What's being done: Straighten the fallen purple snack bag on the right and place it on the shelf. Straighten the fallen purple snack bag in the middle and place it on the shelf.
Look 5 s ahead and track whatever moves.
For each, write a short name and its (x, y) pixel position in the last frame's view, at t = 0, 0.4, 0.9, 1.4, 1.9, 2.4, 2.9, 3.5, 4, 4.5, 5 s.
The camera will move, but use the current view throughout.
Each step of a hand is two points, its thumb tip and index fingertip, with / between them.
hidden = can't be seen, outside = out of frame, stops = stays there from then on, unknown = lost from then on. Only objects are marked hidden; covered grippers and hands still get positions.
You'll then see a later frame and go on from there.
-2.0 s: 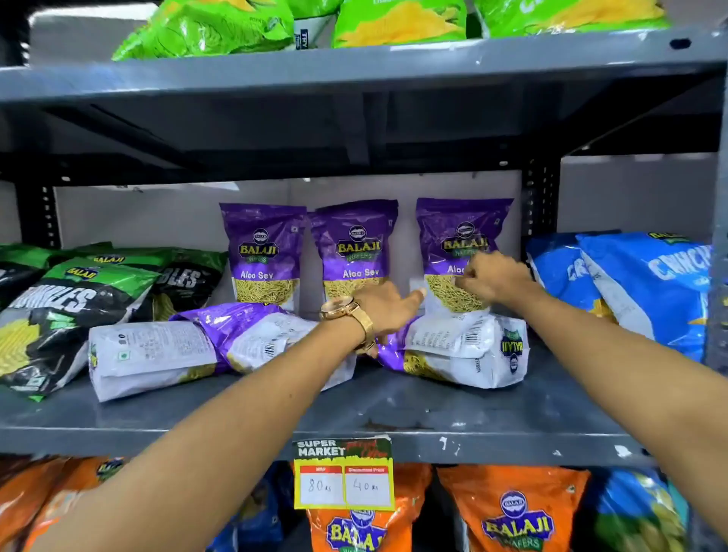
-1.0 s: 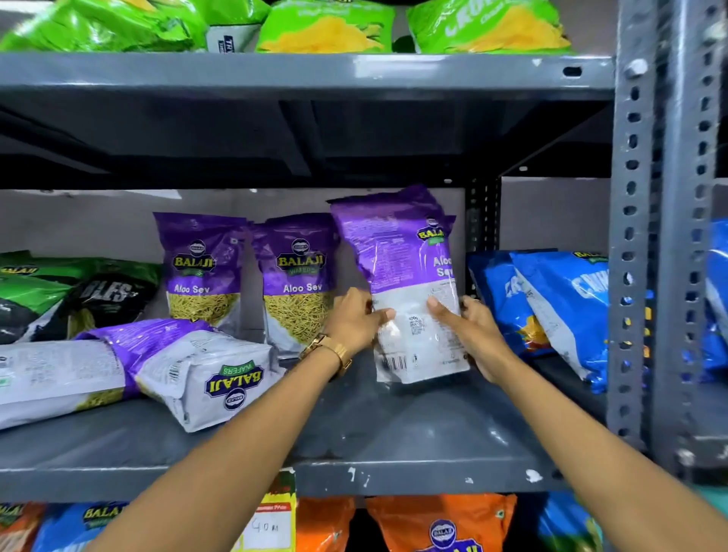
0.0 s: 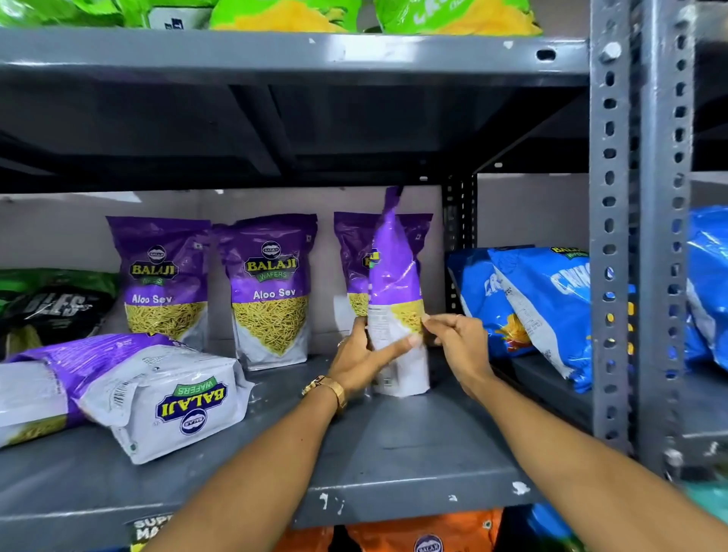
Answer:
purple Balaji Aloo Sev bag: (395, 298) (398, 297) (394, 292) (414, 294) (433, 300) stops
purple Balaji Aloo Sev bag: (142, 387) (142, 387) (142, 387) (142, 387) (142, 387) (142, 387) (127, 385) (240, 302) (249, 299) (244, 302) (262, 299)
left hand: (416, 338)/(389, 325) (384, 360)/(364, 326) (358, 353)/(349, 339) (367, 373)/(357, 365) (369, 377)/(350, 377) (175, 319)/(144, 330) (129, 364)/(97, 429) (228, 352)/(226, 337) (236, 349)/(212, 335) (246, 375)/(228, 338) (219, 366)/(219, 344)
right hand: (425, 319)/(420, 333) (439, 328)/(428, 337) (441, 349)/(434, 356) (475, 371)/(469, 380) (499, 362)/(493, 345) (274, 314)/(261, 312) (168, 350)/(174, 380) (248, 352)/(274, 325) (290, 305)/(301, 321) (269, 314)/(260, 355) (304, 342)/(296, 349)

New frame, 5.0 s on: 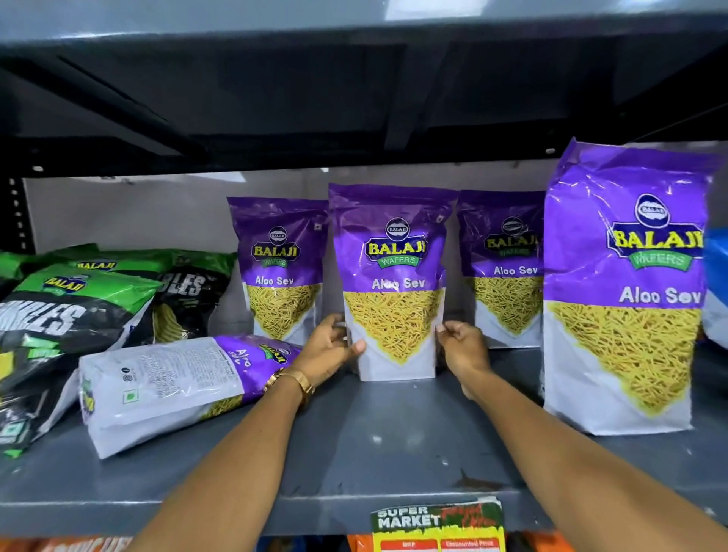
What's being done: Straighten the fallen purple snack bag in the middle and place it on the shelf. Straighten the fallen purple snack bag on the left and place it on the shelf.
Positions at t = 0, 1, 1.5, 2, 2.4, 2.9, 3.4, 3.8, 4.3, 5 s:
purple Balaji Aloo Sev bag: (392, 282) (415, 294) stops
purple Balaji Aloo Sev bag: (188, 387) (188, 387) (188, 387) (166, 395) (187, 340) (241, 292) (252, 291) (242, 289) (262, 284) (234, 292)
left hand: (360, 350)/(350, 327) (372, 401)/(343, 375) (304, 348)/(304, 331) (206, 352)/(184, 361) (185, 316)/(172, 311) (248, 315)/(213, 280) (237, 325)/(204, 325) (199, 304)/(254, 326) (229, 360)/(230, 342) (198, 395)/(195, 356)
right hand: (438, 328)/(429, 335) (486, 365)/(484, 384) (400, 355)/(405, 356) (150, 353)/(190, 435) (158, 355)/(207, 358) (266, 333)/(279, 320) (294, 300)/(286, 322) (233, 333)/(284, 320) (302, 342)/(297, 336) (286, 367)/(276, 375)

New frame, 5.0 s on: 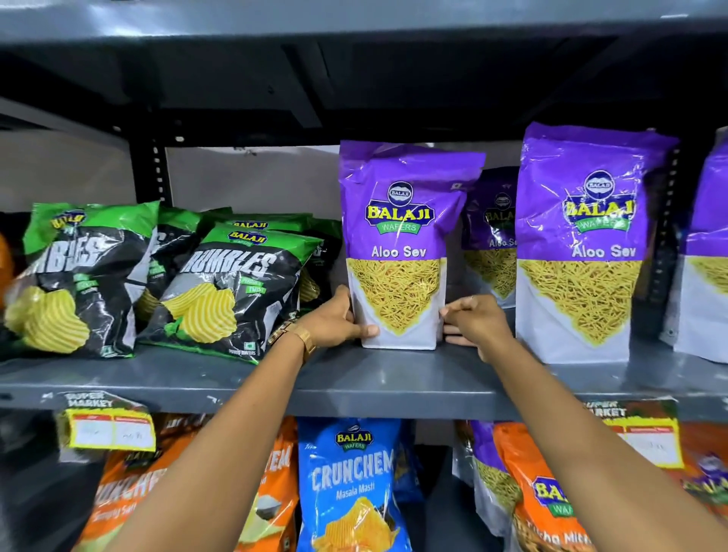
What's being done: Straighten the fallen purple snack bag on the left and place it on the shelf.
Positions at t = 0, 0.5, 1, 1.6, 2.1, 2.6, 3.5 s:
purple Balaji Aloo Sev bag: (705, 256) (705, 256) (705, 256) (705, 256) (705, 256) (705, 256) (675, 244)
left hand: (375, 330)/(356, 302) (385, 332)/(365, 311) (376, 327)/(375, 321) (386, 334)/(367, 308) (597, 319)/(522, 294) (587, 313)/(527, 303) outside/(698, 287)
right hand: (443, 311)/(442, 315) (448, 324)/(439, 320) (443, 333)/(433, 316) (453, 334)/(440, 321) (616, 308)/(619, 284) (592, 312)/(611, 289) outside

